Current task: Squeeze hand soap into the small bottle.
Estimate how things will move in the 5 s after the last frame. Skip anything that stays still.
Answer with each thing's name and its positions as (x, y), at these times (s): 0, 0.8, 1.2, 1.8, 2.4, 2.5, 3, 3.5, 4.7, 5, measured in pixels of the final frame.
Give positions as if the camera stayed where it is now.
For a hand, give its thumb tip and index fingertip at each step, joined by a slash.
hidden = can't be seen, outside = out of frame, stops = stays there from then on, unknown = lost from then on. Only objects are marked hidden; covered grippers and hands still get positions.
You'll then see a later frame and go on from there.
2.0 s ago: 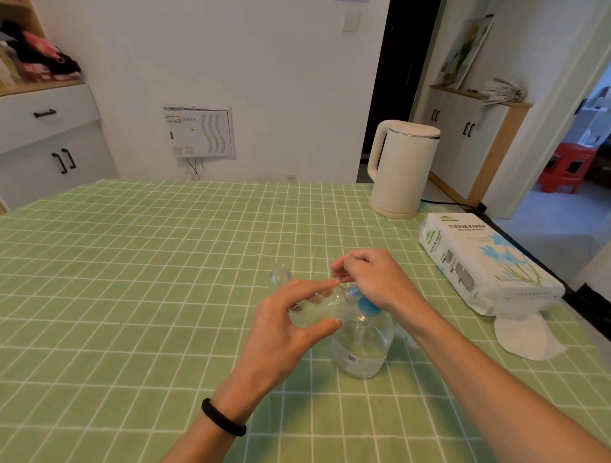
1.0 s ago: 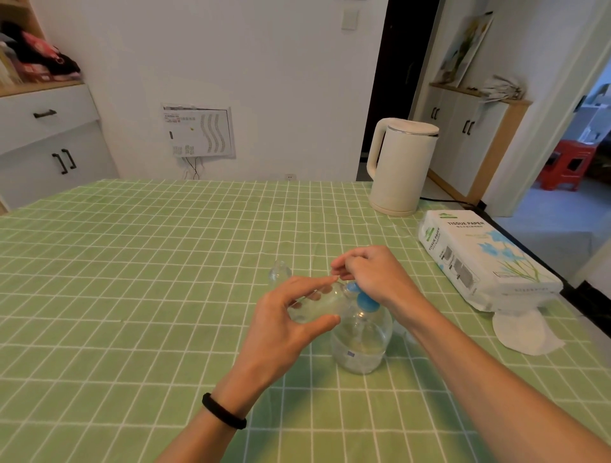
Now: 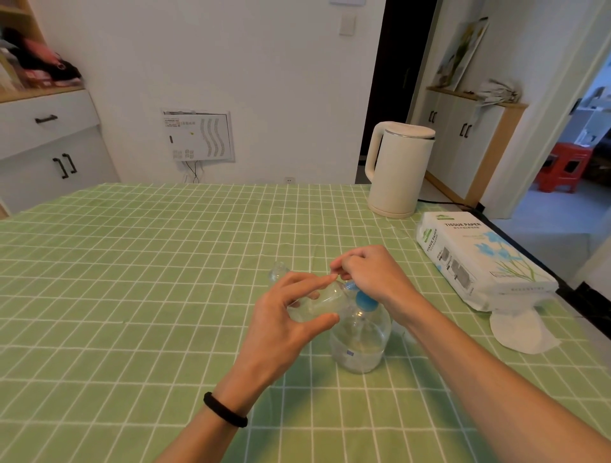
left hand: (338, 315)/(334, 272) (338, 315)/(334, 273) (336, 315)/(335, 273) (336, 313)/(335, 271) (337, 313)/(335, 271) (336, 312)/(335, 270) (337, 316)/(333, 273) (335, 315)/(326, 283) (336, 316)/(327, 285) (336, 311)/(329, 277)
right hand: (345, 262)/(328, 272) (340, 263)/(331, 273) (342, 267)/(331, 275) (340, 261)/(330, 272) (340, 262)/(332, 274) (339, 260)/(333, 274) (343, 266)/(333, 276) (344, 265)/(346, 272) stops

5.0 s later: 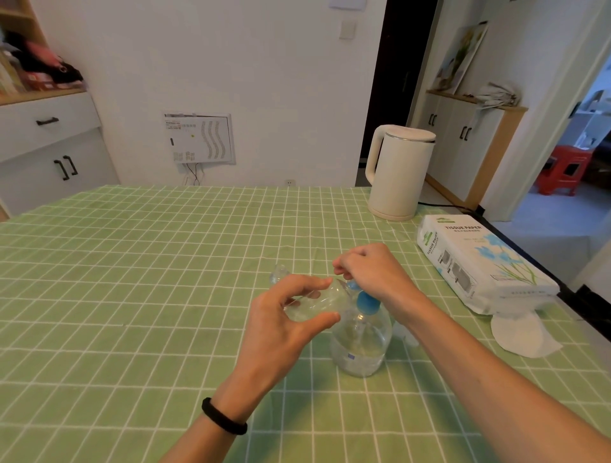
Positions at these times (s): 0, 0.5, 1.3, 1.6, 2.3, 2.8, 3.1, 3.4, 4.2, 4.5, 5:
right hand: (342, 263)/(343, 273) (345, 269)/(342, 276) (343, 267)/(334, 277) (339, 261)/(329, 270) (337, 260)/(330, 271) (343, 268)/(332, 278) (339, 262)/(336, 275) (344, 267)/(330, 274) stops

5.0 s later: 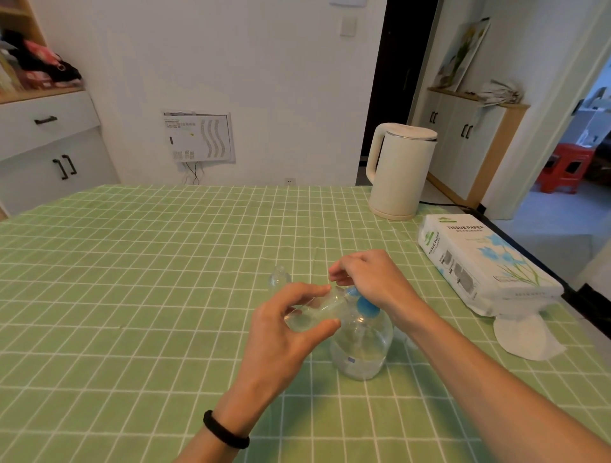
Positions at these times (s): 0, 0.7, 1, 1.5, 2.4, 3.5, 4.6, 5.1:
right hand: (340, 262)/(328, 275) (344, 240)/(328, 264) (341, 250)/(329, 272) (340, 255)/(327, 266) (340, 258)/(327, 269) (342, 262)/(326, 270) (337, 260)/(327, 270) (344, 269)/(328, 278)

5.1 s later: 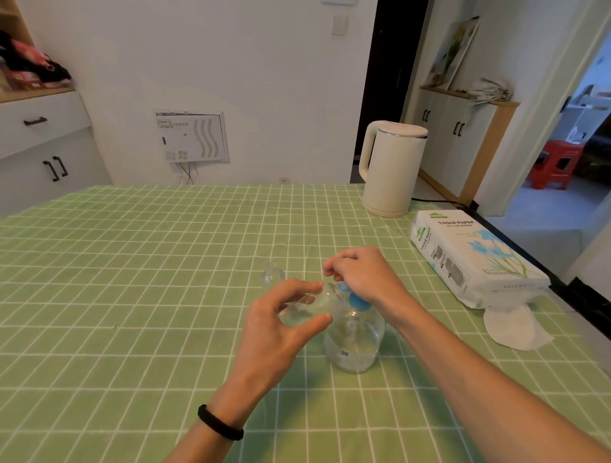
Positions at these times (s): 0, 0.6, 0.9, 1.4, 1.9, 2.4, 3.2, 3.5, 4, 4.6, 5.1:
right hand: (337, 264)/(321, 274) (335, 264)/(323, 273) (335, 265)/(324, 275) (334, 264)/(324, 274) (334, 262)/(327, 275) (335, 264)/(322, 275) (334, 267)/(326, 278) (336, 263)/(337, 273) (336, 266)/(332, 278) (336, 259)/(331, 273) (336, 264)/(336, 275)

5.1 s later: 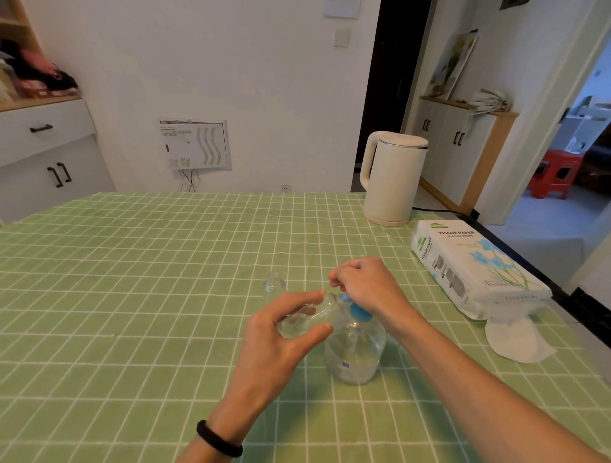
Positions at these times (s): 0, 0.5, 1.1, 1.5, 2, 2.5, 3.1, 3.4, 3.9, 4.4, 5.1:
right hand: (337, 275)/(337, 285) (342, 273)/(341, 282) (340, 269)/(342, 280) (340, 278)/(340, 284) (336, 268)/(322, 277) (336, 270)/(322, 279) (330, 264)/(321, 275) (330, 257)/(322, 270) (342, 273)/(325, 278) (336, 263)/(322, 269) (335, 267)/(325, 278)

